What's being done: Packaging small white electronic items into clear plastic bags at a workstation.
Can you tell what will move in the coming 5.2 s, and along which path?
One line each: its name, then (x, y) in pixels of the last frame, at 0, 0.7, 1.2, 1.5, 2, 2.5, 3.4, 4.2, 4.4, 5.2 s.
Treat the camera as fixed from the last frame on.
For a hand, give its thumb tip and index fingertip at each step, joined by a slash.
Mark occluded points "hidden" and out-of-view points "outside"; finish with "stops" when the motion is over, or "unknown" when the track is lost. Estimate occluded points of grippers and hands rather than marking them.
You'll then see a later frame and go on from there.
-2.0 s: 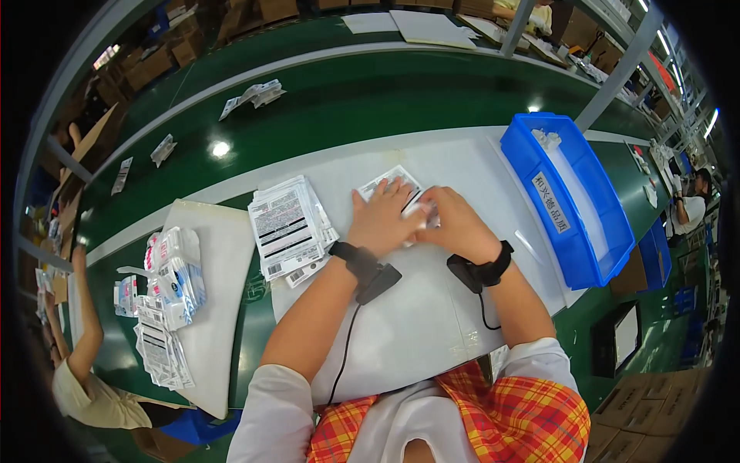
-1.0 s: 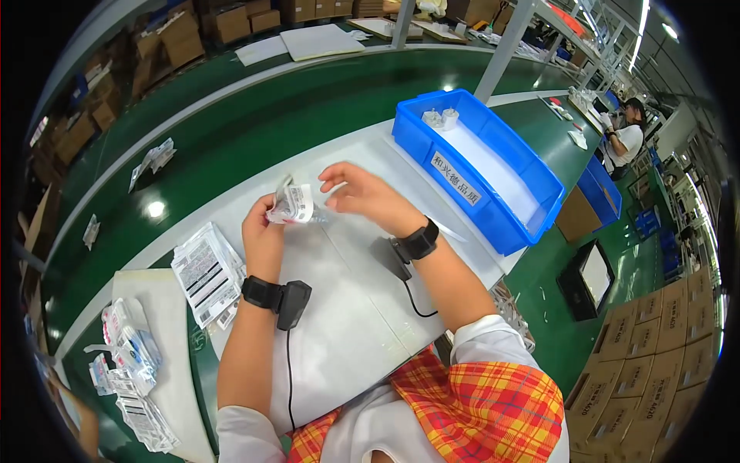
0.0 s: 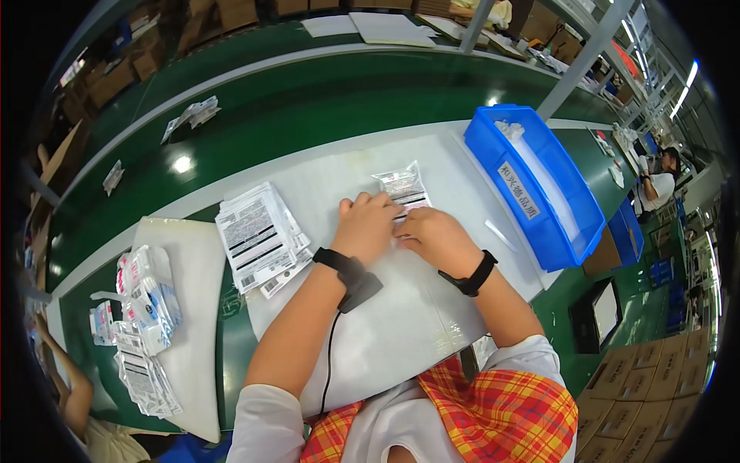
printed clear plastic bag: (404, 193) (407, 193) (412, 197) (412, 195) (415, 204) (418, 203) (377, 126) (256, 132) stops
printed clear plastic bag: hidden hidden hidden hidden hidden hidden hidden (360, 151) (395, 232) (382, 212)
left hand: (384, 225)/(400, 215) (379, 226)/(396, 211) (378, 226)/(394, 210) (378, 225)/(395, 209) (382, 228)/(395, 212) (391, 228)/(398, 206) (408, 234)/(380, 207) (409, 214)/(406, 205) (377, 187)/(380, 182) (371, 227)/(372, 194)
right hand: (408, 243)/(398, 237) (405, 239)/(403, 238) (403, 240)/(403, 243) (402, 233)/(402, 235) (450, 245)/(450, 244) (542, 327)/(543, 325) (406, 114)/(402, 112) (358, 169)/(348, 165) (385, 222)/(372, 216) (523, 126)/(517, 114)

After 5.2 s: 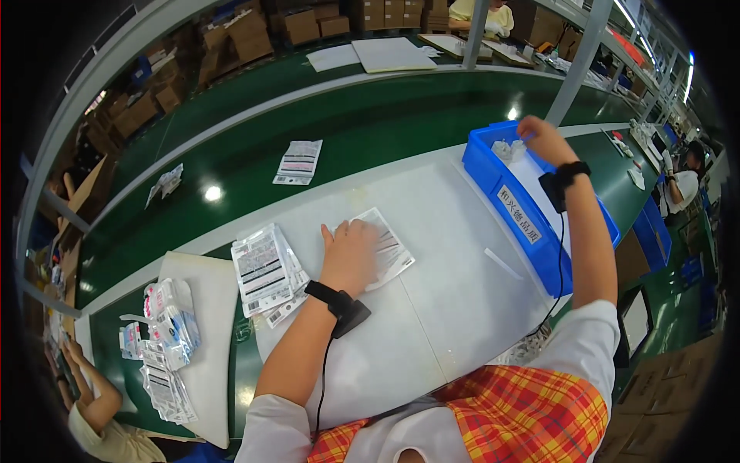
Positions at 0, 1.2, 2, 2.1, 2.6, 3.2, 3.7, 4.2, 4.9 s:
printed clear plastic bag: (382, 247) (369, 236) (346, 224) (348, 225) (353, 232) (348, 228) (356, 226) (366, 236) (375, 236)
small white USB charger: hidden (379, 248) (374, 240) (374, 243) (381, 251) (387, 245) (391, 239) hidden hidden
left hand: (371, 261)/(371, 230) (395, 259)/(394, 232) (369, 240)/(357, 218) (376, 246)/(358, 221) (361, 254)/(353, 223) (371, 244)/(371, 223) (379, 233)/(375, 218) (357, 236)/(358, 207) (371, 234)/(367, 213)
right hand: (521, 142)/(513, 130) (378, 273)/(374, 230) (378, 269)/(378, 238) (378, 262)/(383, 234) (389, 265)/(389, 237) (390, 262)/(385, 231) (392, 256)/(391, 229) (387, 244)/(381, 231) (397, 249)/(390, 240)

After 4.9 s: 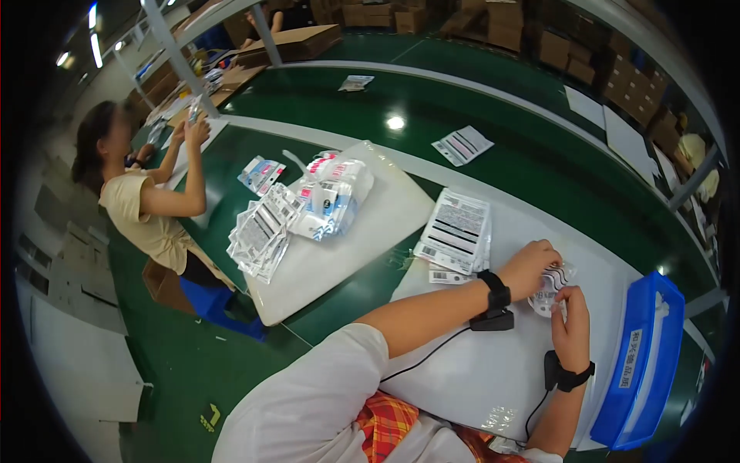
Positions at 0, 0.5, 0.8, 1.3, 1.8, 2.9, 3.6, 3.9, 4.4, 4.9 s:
printed clear plastic bag: (552, 285) (557, 270) (569, 275) (552, 286) (559, 283) (563, 293) (589, 262) (541, 180) stops
printed clear plastic bag: hidden hidden hidden hidden hidden hidden hidden hidden (499, 218) (540, 291)
left hand: (545, 280)/(555, 262) (554, 276)/(555, 265) (558, 261)/(554, 273) (527, 285)/(537, 290) (530, 294)/(547, 293) (536, 298)/(546, 289) (543, 311)/(541, 275) (545, 302)/(544, 270) (551, 286)/(552, 272) (525, 294)/(538, 281)
right hand: (558, 309)/(561, 298) (578, 305)/(586, 283) (572, 289)/(563, 291) (565, 315)/(558, 306) (537, 311)/(538, 308) outside (599, 260)/(596, 256) (543, 207)/(540, 201) (498, 238)/(491, 225) (526, 330)/(522, 309)

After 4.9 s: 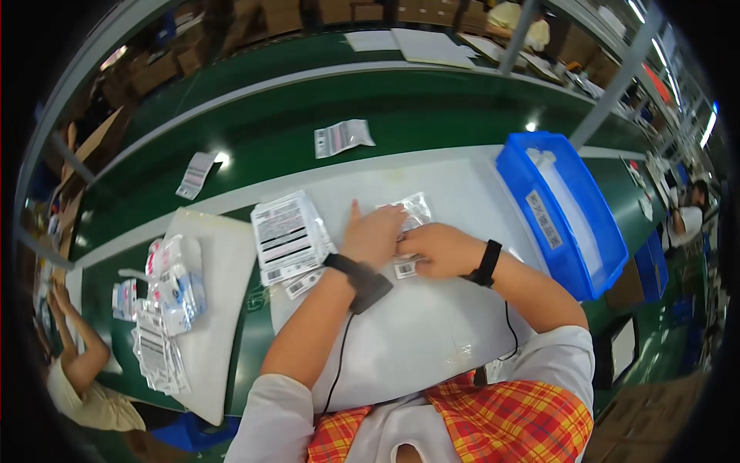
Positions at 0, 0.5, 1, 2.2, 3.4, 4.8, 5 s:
printed clear plastic bag: (408, 228) (420, 222) (422, 230) (409, 221) (432, 222) (442, 223) (429, 225)
left hand: (396, 240)/(401, 220) (403, 253)/(406, 215) (403, 246)/(411, 220) (384, 232)/(395, 201) (402, 226)/(410, 219) (417, 243)/(421, 226) (406, 246)/(410, 229)
right hand: (420, 270)/(402, 256) (568, 147)/(563, 138) (581, 117)/(584, 117) (425, 233)/(429, 227) (451, 224)/(446, 215) (532, 369)/(533, 367) (562, 323)/(561, 332)

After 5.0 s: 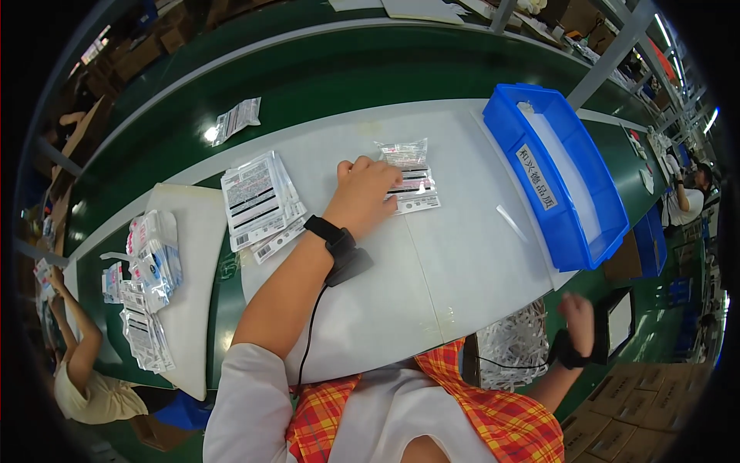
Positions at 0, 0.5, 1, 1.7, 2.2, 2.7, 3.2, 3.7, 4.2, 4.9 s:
printed clear plastic bag: (408, 176) (388, 173) (285, 76) stops
printed clear plastic bag: hidden hidden hidden (428, 181) (394, 193) (406, 195) (408, 187) (368, 165) (389, 175) (411, 166)
small white USB charger: hidden hidden hidden hidden hidden (544, 109) (443, 142) (400, 184) stops
left hand: (393, 202)/(397, 184) (411, 212)/(397, 185) (416, 204)/(410, 185) (393, 172)/(416, 149) (386, 215)/(390, 180) (394, 211)/(402, 179) (403, 201)/(418, 182) (392, 179)/(387, 160) (388, 175)/(382, 142) (392, 150)/(397, 158)
right hand: (565, 297)/(563, 308) (436, 180)/(450, 167) (338, 102)/(333, 97) (407, 171)/(399, 164) (499, 202)/(482, 193) (542, 108)/(546, 105) (434, 161)/(434, 129) (398, 207)/(404, 172) (405, 178)/(404, 159) (426, 155)/(417, 169)

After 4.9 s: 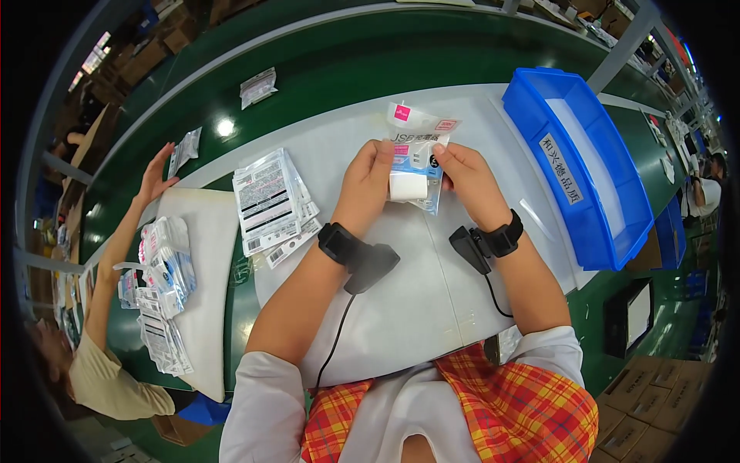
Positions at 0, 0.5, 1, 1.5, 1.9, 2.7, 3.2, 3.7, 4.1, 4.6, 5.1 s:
printed clear plastic bag: (417, 157) (424, 141) (429, 158) (432, 165) (427, 158) (448, 149) (396, 39) stops
printed clear plastic bag: hidden hidden hidden hidden hidden hidden (275, 201) (415, 164) (414, 178) stops
left hand: (396, 145)/(402, 153) (399, 161)/(403, 154) (402, 185)/(419, 172) (406, 191)/(423, 176) (411, 189)/(417, 171) (421, 192)/(401, 155) (411, 188)/(400, 162) (389, 148)/(388, 129) (401, 211)/(391, 159) (390, 188)/(405, 162) (391, 183)/(407, 154)
right hand: (433, 148)/(424, 163) (453, 154)/(436, 144) (423, 203)/(422, 197) (452, 212)/(448, 207) (538, 336)/(540, 331) (452, 134)/(448, 126) (286, 223)/(280, 208) (410, 176)/(400, 169) (466, 295)/(438, 273) (544, 147)/(538, 121) (578, 115)/(575, 102)

